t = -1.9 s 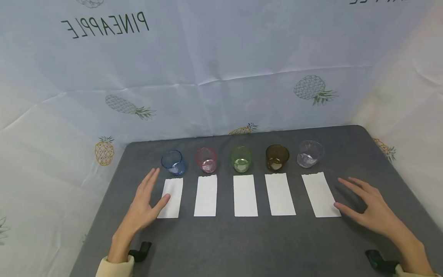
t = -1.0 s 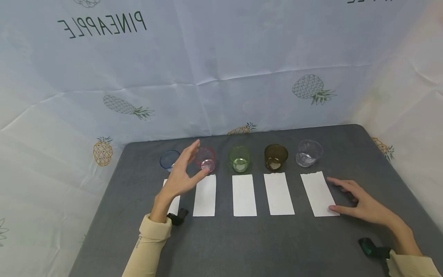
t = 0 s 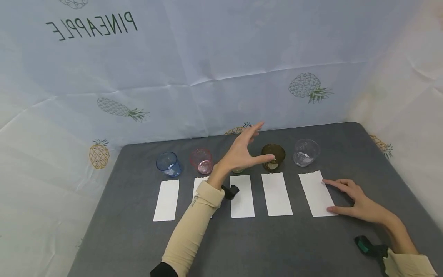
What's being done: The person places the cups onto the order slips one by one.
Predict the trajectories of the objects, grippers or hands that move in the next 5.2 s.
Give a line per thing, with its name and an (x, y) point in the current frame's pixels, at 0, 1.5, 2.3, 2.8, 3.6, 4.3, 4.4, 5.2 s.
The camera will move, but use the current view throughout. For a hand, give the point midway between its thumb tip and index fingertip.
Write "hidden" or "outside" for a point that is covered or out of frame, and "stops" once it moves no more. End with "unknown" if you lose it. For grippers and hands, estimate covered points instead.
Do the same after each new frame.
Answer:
clear plastic cup: (307, 152) (307, 152) (315, 148) (322, 149) (325, 160) (327, 173) (327, 175) (324, 185)
left hand: (269, 140) (312, 148) (320, 147) (329, 149) (332, 159) (332, 173) (332, 175) (330, 186)

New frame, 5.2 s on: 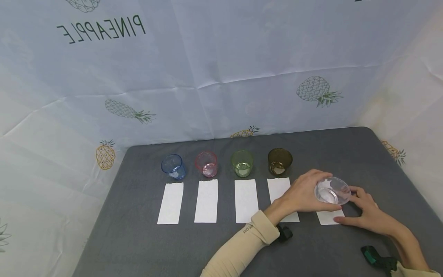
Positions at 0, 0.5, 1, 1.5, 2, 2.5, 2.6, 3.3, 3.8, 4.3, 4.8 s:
left hand: (339, 193) (339, 194) (340, 193) (338, 192) (339, 192) (339, 192) (339, 191) (327, 188) (321, 188) (313, 179) (305, 167)
right hand: (341, 210) (339, 208) (340, 208) (341, 211) (342, 212) (341, 210) (341, 209) (342, 206) (350, 198) (345, 192) (331, 192)

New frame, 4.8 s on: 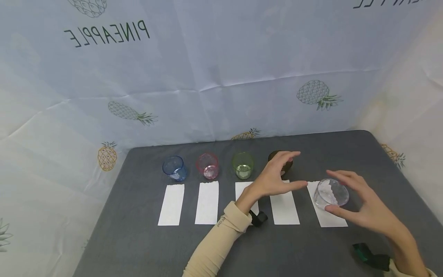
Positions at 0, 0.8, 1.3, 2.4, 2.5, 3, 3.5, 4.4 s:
left hand: (305, 169) (293, 153) (291, 154) (288, 160) stops
right hand: (331, 194) (318, 191) (308, 192) (286, 200) (285, 200) (286, 202) stops

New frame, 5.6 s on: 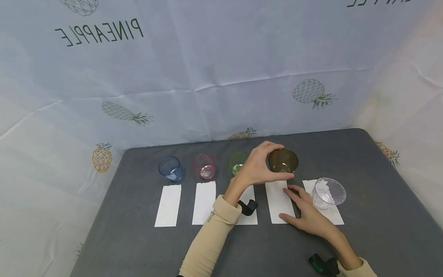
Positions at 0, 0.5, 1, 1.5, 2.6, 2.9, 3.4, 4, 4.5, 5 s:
amber plastic cup: (283, 162) (284, 168) (283, 174) (283, 179) (283, 189) stops
left hand: (290, 163) (289, 169) (289, 175) (290, 182) (289, 192) stops

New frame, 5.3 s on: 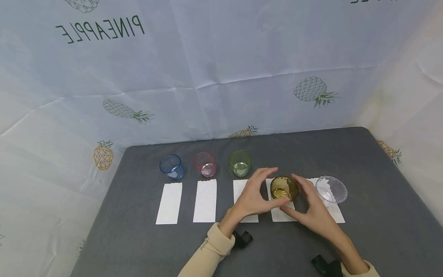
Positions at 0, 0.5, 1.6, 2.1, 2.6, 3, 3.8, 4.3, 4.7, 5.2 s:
left hand: (283, 185) (257, 170) (239, 155) (240, 156) (243, 159) (243, 160) (243, 160) (242, 160) (244, 158) (246, 159)
right hand: (288, 194) (280, 194) (243, 200) (240, 199) (244, 200) (245, 202) (248, 205) (248, 205) unknown

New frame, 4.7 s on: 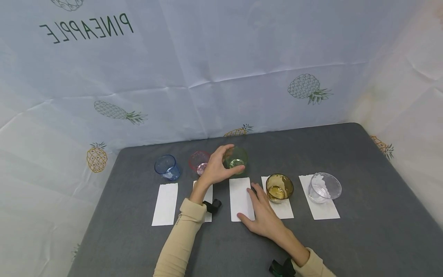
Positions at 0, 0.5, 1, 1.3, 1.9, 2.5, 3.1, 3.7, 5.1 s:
green plastic cup: (235, 159) (237, 159) (237, 163) (237, 167) (239, 176) (240, 184) (238, 188) (240, 189) (240, 192)
left hand: (238, 157) (241, 157) (241, 162) (241, 167) (242, 176) (244, 185) (242, 189) (243, 191) (239, 189)

